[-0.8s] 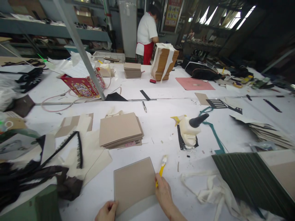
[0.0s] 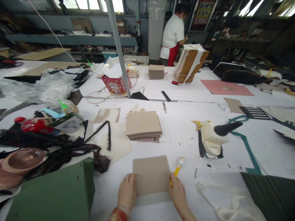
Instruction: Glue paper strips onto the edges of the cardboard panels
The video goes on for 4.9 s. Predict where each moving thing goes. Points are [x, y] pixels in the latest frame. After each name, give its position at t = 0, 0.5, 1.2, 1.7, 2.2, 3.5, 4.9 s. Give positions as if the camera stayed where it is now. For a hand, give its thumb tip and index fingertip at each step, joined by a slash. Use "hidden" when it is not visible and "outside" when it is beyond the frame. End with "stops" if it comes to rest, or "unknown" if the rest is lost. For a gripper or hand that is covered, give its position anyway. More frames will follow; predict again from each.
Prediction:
yellow glue brush: [177, 171] [171, 167] [181, 161] [173, 177] [162, 180] [171, 153] [175, 156]
translucent paper strip: hidden hidden hidden [115, 211] [133, 215] [150, 160] [149, 159]
left hand: [132, 187]/[137, 178] [152, 189]/[152, 176] [132, 191]/[134, 181] [120, 213]/[118, 213] [133, 218]/[133, 214] [140, 163]/[136, 169] [132, 165]/[130, 164]
right hand: [174, 183]/[169, 180] [167, 169]/[164, 163] [179, 162]/[179, 159] [172, 180]/[170, 175] [156, 197]/[157, 194] [163, 159]/[163, 162] [167, 161]/[166, 161]

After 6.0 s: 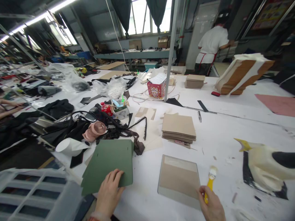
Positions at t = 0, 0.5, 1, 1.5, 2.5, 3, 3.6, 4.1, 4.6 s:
yellow glue brush: [210, 184] [214, 186] [203, 186] [220, 188] [209, 173] [208, 173] [206, 120] [171, 115] [197, 109]
green sheet with grey back: [110, 165] [138, 166] [170, 167] [189, 184] [186, 172] [186, 162] stops
right hand: [198, 192]/[200, 194] [200, 190]/[202, 196] [191, 187]/[198, 192] [205, 192]/[208, 196] [199, 178]/[198, 178] [199, 178]/[197, 176] [206, 118]/[203, 121] [173, 111]/[173, 113] [195, 110]/[194, 112]

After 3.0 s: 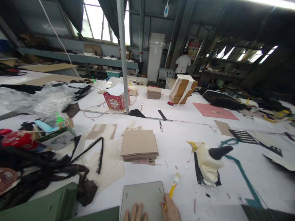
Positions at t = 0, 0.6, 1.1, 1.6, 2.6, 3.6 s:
yellow glue brush: [172, 190] [160, 139] [128, 134] [154, 123] [226, 216] outside
brown cardboard panel: [139, 142] [139, 142] [139, 142] [139, 142] [140, 139] outside
right hand: [165, 202]/[162, 199] [159, 138]/[158, 140] [131, 129]/[130, 131] [152, 126]/[151, 127] outside/[225, 213] outside

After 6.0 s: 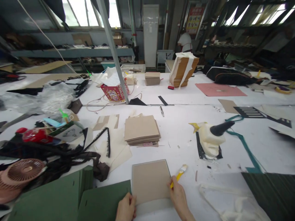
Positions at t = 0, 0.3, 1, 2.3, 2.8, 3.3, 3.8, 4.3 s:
yellow glue brush: [178, 177] hidden hidden [177, 179] [167, 175] [158, 170] [148, 166] [178, 169]
translucent paper strip: hidden hidden hidden hidden hidden [123, 156] [136, 178] [153, 183]

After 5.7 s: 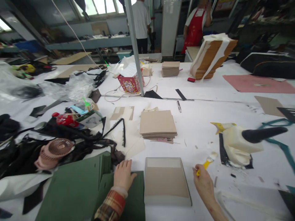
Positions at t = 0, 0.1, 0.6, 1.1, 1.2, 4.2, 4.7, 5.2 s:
yellow glue brush: [206, 165] [208, 171] [164, 200] outside [204, 214] [245, 156] [151, 114] [154, 105]
green sheet with grey back: [128, 200] [128, 200] outside outside outside [166, 168] stops
left hand: [134, 173]/[133, 162] [126, 181]/[126, 170] [109, 206]/[107, 204] [120, 202]/[123, 189] [133, 203]/[134, 195] unknown
right hand: [194, 169]/[194, 170] [196, 176]/[197, 177] outside/[156, 220] outside outside [249, 153]/[240, 154] [152, 108]/[153, 113] [155, 102]/[155, 107]

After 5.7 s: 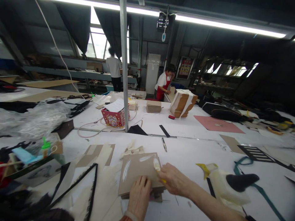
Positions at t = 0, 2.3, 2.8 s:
yellow glue brush: [159, 171] hidden outside
brown cardboard panel: [140, 172] hidden outside

